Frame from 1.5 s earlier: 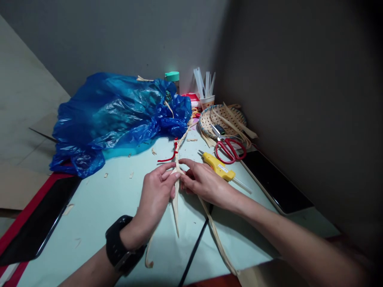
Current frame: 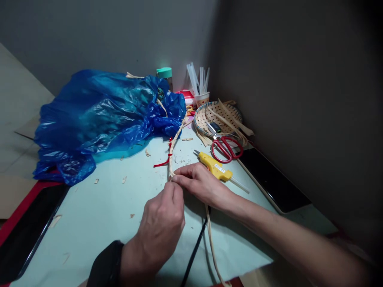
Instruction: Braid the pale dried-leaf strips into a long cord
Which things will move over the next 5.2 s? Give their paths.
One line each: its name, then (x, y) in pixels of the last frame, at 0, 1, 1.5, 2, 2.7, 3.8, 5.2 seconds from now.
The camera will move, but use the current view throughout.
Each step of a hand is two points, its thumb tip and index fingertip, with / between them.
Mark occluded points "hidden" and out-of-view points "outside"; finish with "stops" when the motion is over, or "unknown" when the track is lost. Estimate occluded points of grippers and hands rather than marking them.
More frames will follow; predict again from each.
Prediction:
narrow pale dried-leaf strip: hidden hidden hidden hidden hidden (218, 233) (226, 227)
left hand: (180, 195)/(182, 199) (177, 181)/(175, 191) (175, 183)/(176, 192) (175, 184)/(170, 195) (175, 181)/(174, 189) (178, 183)/(173, 172) (173, 177)/(168, 175)
right hand: (174, 177)/(185, 189) (187, 189)/(182, 188) (184, 188)/(183, 187) (180, 189)/(181, 187) (176, 190)/(181, 195) (179, 184)/(176, 187) (175, 175)/(177, 185)

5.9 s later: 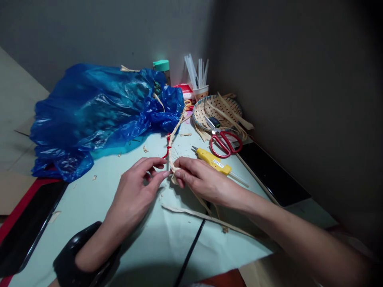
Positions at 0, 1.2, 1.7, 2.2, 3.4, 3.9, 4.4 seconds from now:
narrow pale dried-leaf strip: (206, 217) (206, 217) (206, 217) (203, 201) hidden (143, 226) (154, 223)
left hand: (172, 171)/(170, 164) (167, 176)/(163, 177) (182, 200)/(185, 197) (179, 180)/(175, 185) (173, 179)/(168, 165) (169, 180)/(168, 186) (172, 177)/(168, 187)
right hand: (175, 170)/(179, 182) (175, 176)/(176, 188) (177, 175)/(181, 184) (179, 171)/(179, 178) (174, 173)/(180, 182) (170, 178)/(177, 187) (173, 172)/(181, 183)

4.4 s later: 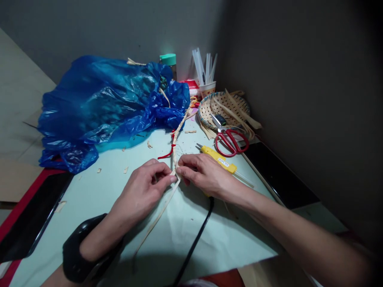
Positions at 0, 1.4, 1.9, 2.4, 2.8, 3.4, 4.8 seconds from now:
left hand: (177, 174)/(172, 184) (182, 175)/(178, 176) (179, 177)/(177, 190) (179, 174)/(179, 181) (182, 179)/(184, 175) (176, 175)/(181, 182) (167, 170)/(167, 185)
right hand: (178, 169)/(185, 180) (192, 181)/(188, 184) (187, 194)/(185, 192) (173, 181)/(180, 180) (176, 173)/(179, 187) (181, 175)/(191, 187) (181, 173)/(183, 186)

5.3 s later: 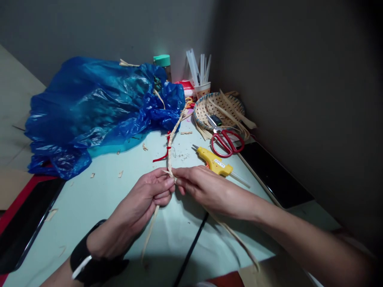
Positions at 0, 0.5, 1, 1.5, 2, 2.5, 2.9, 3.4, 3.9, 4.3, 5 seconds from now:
left hand: (181, 181)/(179, 181) (178, 180)/(176, 186) (178, 178)/(177, 180) (178, 178)/(171, 168) (172, 182)/(170, 193) (181, 198)/(185, 199) (178, 178)/(180, 181) (180, 182)/(178, 186) (178, 188)/(179, 194) (181, 183)/(180, 186) (175, 185)/(172, 179)
right hand: (181, 184)/(177, 192) (189, 179)/(197, 189) (174, 211)/(175, 205) (167, 181)/(177, 192) (175, 180)/(186, 195) (172, 179)/(180, 195) (175, 177)/(176, 194) (188, 185)/(192, 195) (182, 193)/(185, 198) (174, 207)/(172, 207) (173, 183)/(179, 196)

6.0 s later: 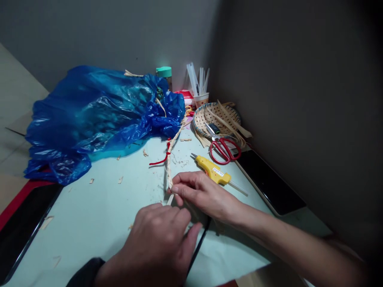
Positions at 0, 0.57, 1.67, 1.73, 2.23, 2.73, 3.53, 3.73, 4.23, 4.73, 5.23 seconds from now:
wide pale dried-leaf strip: (235, 124) (235, 124) (228, 117) (229, 117) (228, 119) (218, 140) (189, 205) (186, 202) (186, 202) (186, 202) (187, 206)
left hand: (191, 222)/(185, 235) (179, 188)/(180, 192) (177, 185)/(177, 194) (177, 186)/(177, 195) (178, 186)/(177, 192) (180, 186)/(177, 183) (184, 189)/(176, 178) (185, 190)/(179, 182) (184, 191)/(182, 182) (183, 191)/(183, 185) (188, 193)/(185, 185)
right hand: (171, 188)/(176, 199) (178, 190)/(179, 200) (227, 126)/(228, 127) (229, 124)/(228, 126) (231, 120)/(230, 127) unknown

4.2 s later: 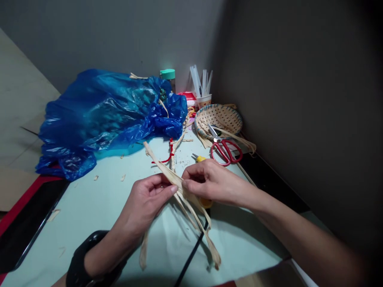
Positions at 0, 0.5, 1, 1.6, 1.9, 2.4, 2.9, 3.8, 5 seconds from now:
wide pale dried-leaf strip: (185, 200) (184, 201) (185, 204) (181, 208) (178, 210) (175, 225) (176, 215) (202, 213) (202, 221)
left hand: (184, 189)/(182, 181) (182, 189)/(183, 184) (187, 192)/(184, 184) (180, 192)/(184, 181) (179, 190)/(184, 179) (178, 192)/(180, 192) (181, 190)/(179, 192) (179, 183)/(180, 182) (177, 182)/(182, 175)
right hand: (187, 186)/(191, 194) (188, 185)/(189, 190) (186, 185)/(186, 189) (180, 188)/(185, 193) (178, 185)/(182, 191) (174, 194)/(183, 200) (244, 113)/(234, 125) (184, 192)/(196, 199) (196, 218)/(212, 225)

